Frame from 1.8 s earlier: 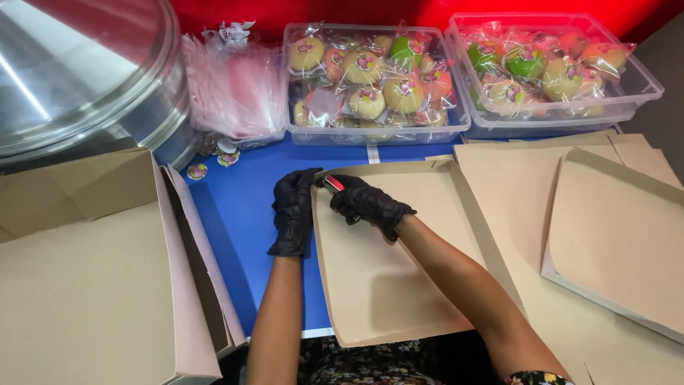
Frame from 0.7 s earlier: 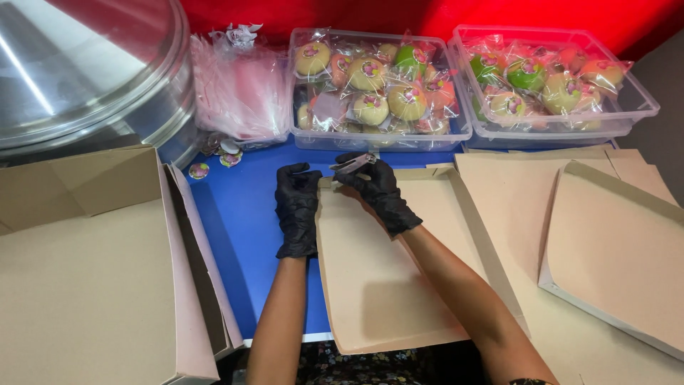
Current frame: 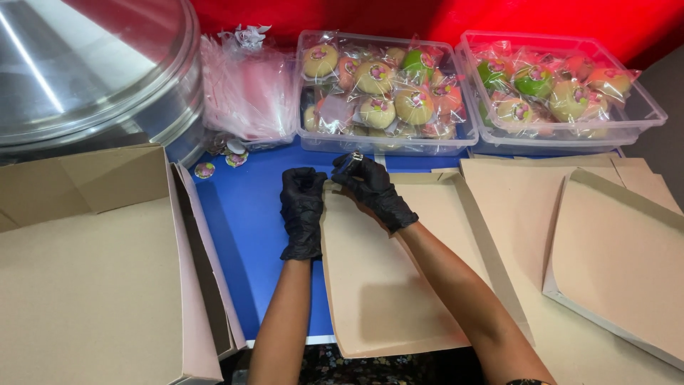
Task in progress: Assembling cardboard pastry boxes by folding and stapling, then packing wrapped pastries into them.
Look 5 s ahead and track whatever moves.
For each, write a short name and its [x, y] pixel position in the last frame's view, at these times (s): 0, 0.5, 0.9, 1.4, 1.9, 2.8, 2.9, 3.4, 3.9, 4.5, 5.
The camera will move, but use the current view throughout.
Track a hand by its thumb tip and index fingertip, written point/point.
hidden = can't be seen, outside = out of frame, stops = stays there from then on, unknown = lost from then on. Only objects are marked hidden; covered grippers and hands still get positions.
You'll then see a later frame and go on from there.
small red and silver stapler: [351, 163] [343, 168] [342, 168] [341, 171] [378, 156] [478, 216] [487, 205] [486, 176] [459, 177] [457, 212] [451, 192]
shallow cardboard box lid: [417, 263] [416, 264] [416, 265] [416, 270] [410, 271] [390, 263] [394, 258] [409, 259] [364, 297] [364, 294] [369, 288]
left hand: [324, 174]/[311, 172] [322, 175]/[310, 171] [331, 188]/[321, 160] [340, 194]/[332, 175] [337, 195]/[327, 163] [292, 201]/[292, 195] [289, 207]/[289, 199] [317, 244]/[304, 222] [402, 192]/[405, 175] [436, 190]/[445, 179] [426, 171]/[426, 166]
right hand: [330, 173]/[337, 175] [319, 181]/[327, 181] [321, 182]/[328, 184] [324, 184]/[332, 186] [361, 156]/[358, 154] [469, 244]/[479, 218] [474, 231]/[482, 211] [477, 191]/[485, 180] [440, 186]/[453, 175] [446, 226]/[453, 222] [436, 198]/[446, 194]

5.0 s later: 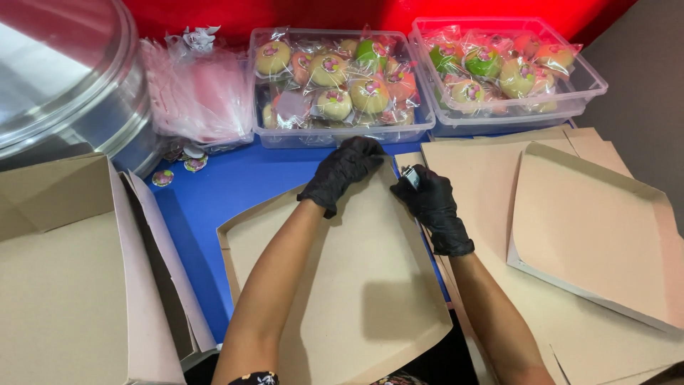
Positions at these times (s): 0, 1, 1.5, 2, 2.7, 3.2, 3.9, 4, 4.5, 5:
small red and silver stapler: [411, 178] [435, 113] [346, 177] [335, 181] [342, 194] [350, 184] [330, 180] [328, 179] [326, 174] [327, 172]
shallow cardboard box lid: [340, 280] [361, 242] [381, 265] [387, 272] [388, 272] [383, 269] stops
left hand: [383, 158]/[384, 154] [394, 112]/[390, 108] [321, 162]/[317, 167] [316, 174]/[315, 174] [311, 187]/[309, 182] [301, 189]/[303, 176] [304, 189]/[302, 181] [304, 189]/[302, 181] [304, 186]/[302, 179] [322, 197]/[320, 168]
right hand: [399, 185]/[408, 180] [409, 130]/[426, 128] [337, 187]/[345, 172] [331, 179]/[325, 186] [333, 182]/[327, 189] [356, 163]/[339, 169] [313, 194]/[316, 183] [308, 194]/[311, 188] [305, 186]/[310, 183] [311, 186]/[315, 185]

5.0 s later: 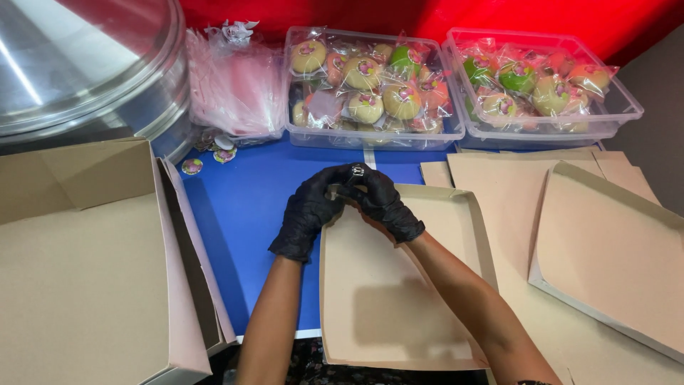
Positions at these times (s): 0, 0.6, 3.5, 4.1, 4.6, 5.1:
small red and silver stapler: [356, 174] [353, 176] [474, 168] [466, 151] [477, 146] [499, 175]
shallow cardboard box lid: [406, 275] [406, 278] [593, 263] stops
deep cardboard pastry box: [83, 274] [83, 274] [387, 258] [382, 244] [372, 240] [375, 234]
left hand: [349, 199]/[349, 170] [349, 199]/[344, 179] outside/[598, 383] [314, 163]/[297, 141] [291, 161]/[295, 147] [287, 151]/[300, 147]
right hand: [339, 188]/[343, 187] [335, 192]/[339, 190] [455, 191]/[460, 156] [441, 160]/[451, 144] [456, 145]/[459, 151] [459, 121]/[461, 112]

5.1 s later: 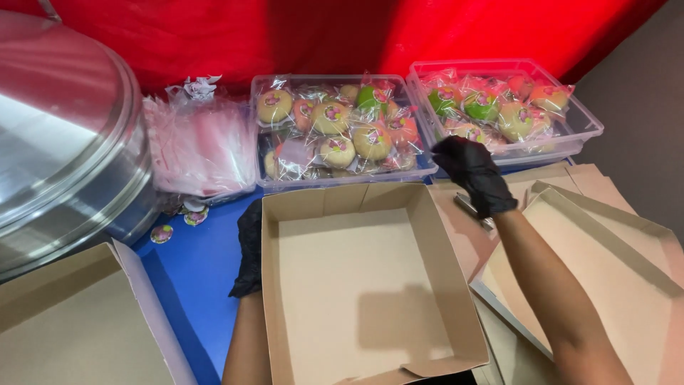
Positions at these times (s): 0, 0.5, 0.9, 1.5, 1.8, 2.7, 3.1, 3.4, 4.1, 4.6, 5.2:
deep cardboard pastry box: [359, 284] [360, 284] [362, 290] [368, 301] stops
wrapped cream-colored pastry with sticker: [372, 140] [367, 145] [374, 129] [365, 178] [353, 186] [349, 194] [355, 197] [350, 201] [358, 174] [358, 203] [356, 212]
left hand: [259, 209]/[273, 202] [270, 203]/[273, 196] [275, 193]/[268, 186] [370, 195]/[352, 177] [345, 187]/[328, 182] [319, 174]/[319, 165] [328, 172]/[330, 172] [333, 171]/[330, 169] [336, 177]/[328, 163] [344, 193]/[344, 182] [335, 178]/[332, 177]
right hand: [431, 159]/[432, 149] [357, 149]/[380, 122] [347, 141]/[394, 97] [373, 157]/[380, 147] [383, 161]/[388, 158] [398, 162]/[387, 175] [393, 159]/[391, 176] [353, 200]/[363, 163] [367, 184]/[382, 149] [366, 174]/[372, 165] [360, 181]/[364, 173]

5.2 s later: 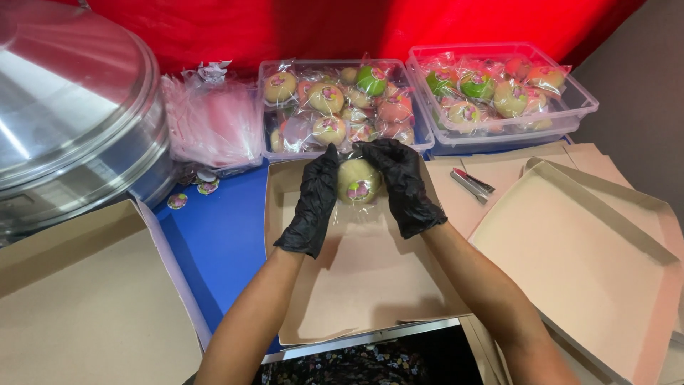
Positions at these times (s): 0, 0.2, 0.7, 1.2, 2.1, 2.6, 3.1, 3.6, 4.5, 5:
wrapped cream-colored pastry with sticker: [357, 182] [364, 170] [372, 175] [357, 168] [356, 186] [358, 181] [358, 187] [360, 188] [360, 179] [360, 163]
left hand: [338, 152]/[336, 154] [376, 182]/[361, 165] [358, 169]/[353, 165] [333, 146]/[325, 143] [344, 160]/[339, 158] [346, 162]/[336, 157] [352, 165]/[343, 159] [365, 193]/[353, 176] [332, 174]/[325, 159] [325, 153]/[321, 149]
right hand: [360, 150]/[363, 143] [367, 139]/[374, 132] [383, 128]/[387, 129] [386, 133]/[392, 142] [359, 162]/[360, 156] [369, 148]/[368, 144] [376, 144]/[379, 139] [370, 148]/[371, 147] [376, 155]/[383, 148] [383, 139]/[391, 135]

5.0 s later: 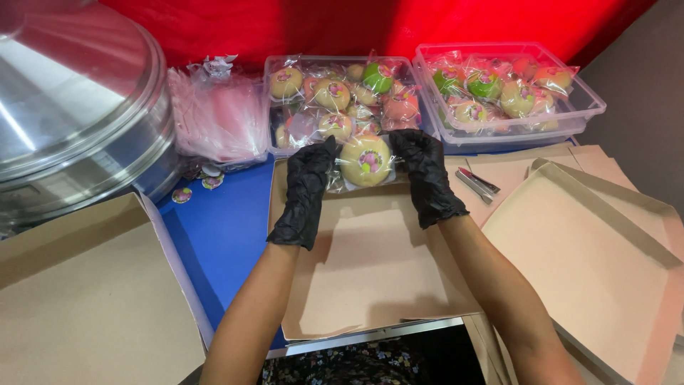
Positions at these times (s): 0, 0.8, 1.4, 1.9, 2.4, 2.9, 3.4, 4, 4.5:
wrapped cream-colored pastry with sticker: [364, 160] [362, 166] [366, 179] [365, 196] [364, 185] [372, 192] [377, 169] [369, 174] [368, 185]
left hand: [330, 150]/[326, 146] [335, 147]/[330, 146] [356, 149]/[352, 149] [356, 164]/[356, 163] [376, 194]/[362, 180] [385, 208]/[370, 183] [325, 161]/[329, 161] [328, 156]/[336, 159] [331, 158]/[337, 165]
right hand: [389, 137]/[397, 133] [369, 155]/[378, 126] [377, 147]/[380, 145] [367, 156]/[372, 145] [369, 152]/[374, 149] [369, 151]/[367, 157] [401, 128]/[402, 133] [410, 136]/[409, 151] [388, 141]/[388, 140]

